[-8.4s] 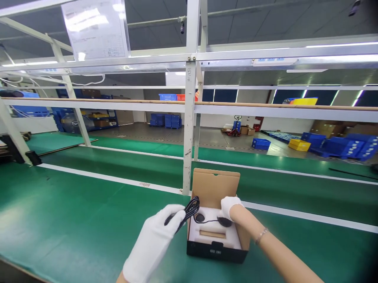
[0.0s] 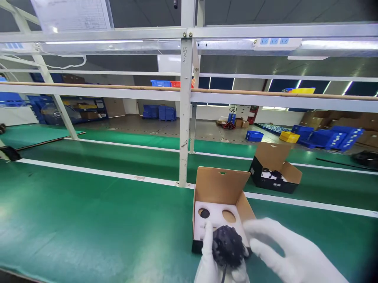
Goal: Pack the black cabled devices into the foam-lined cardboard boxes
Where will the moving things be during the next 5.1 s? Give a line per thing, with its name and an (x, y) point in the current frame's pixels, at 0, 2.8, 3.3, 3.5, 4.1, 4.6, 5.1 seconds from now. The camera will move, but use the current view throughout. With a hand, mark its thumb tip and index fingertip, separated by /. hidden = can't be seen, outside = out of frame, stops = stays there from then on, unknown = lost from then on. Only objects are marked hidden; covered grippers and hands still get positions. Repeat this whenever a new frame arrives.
black cabled device: (228, 247) (230, 204) (231, 216) (231, 216) (223, 210) (233, 211) (231, 211)

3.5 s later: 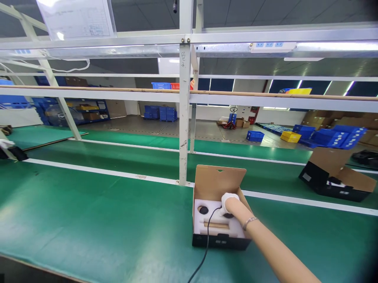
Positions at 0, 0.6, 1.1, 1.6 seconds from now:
black cabled device: (228, 213) (218, 203) (228, 206) (227, 207)
right hand: (221, 214)/(225, 208) (213, 209)/(203, 192) (220, 185)/(214, 184) (221, 195)/(217, 190)

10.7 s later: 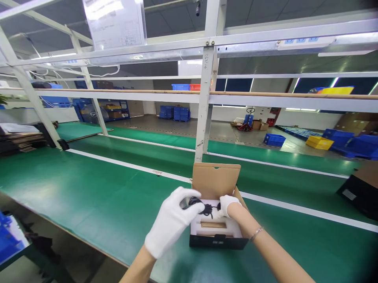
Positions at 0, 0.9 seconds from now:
black cabled device: (213, 208) (218, 193)
left hand: (198, 205)/(199, 199) (222, 211)/(221, 191)
right hand: (222, 212)/(223, 208) (216, 188)/(209, 185)

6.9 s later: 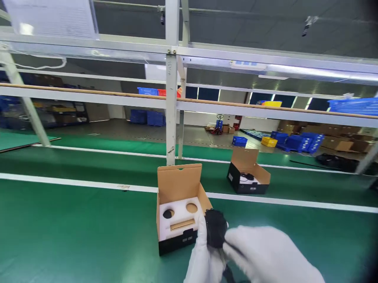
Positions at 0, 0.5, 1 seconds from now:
black cabled device: (216, 229) (225, 245) (222, 248)
left hand: (203, 215)/(219, 220) (209, 218)/(230, 235) (204, 217)/(227, 235)
right hand: (231, 244)/(232, 252) (224, 223)/(222, 229) (234, 224)/(228, 227)

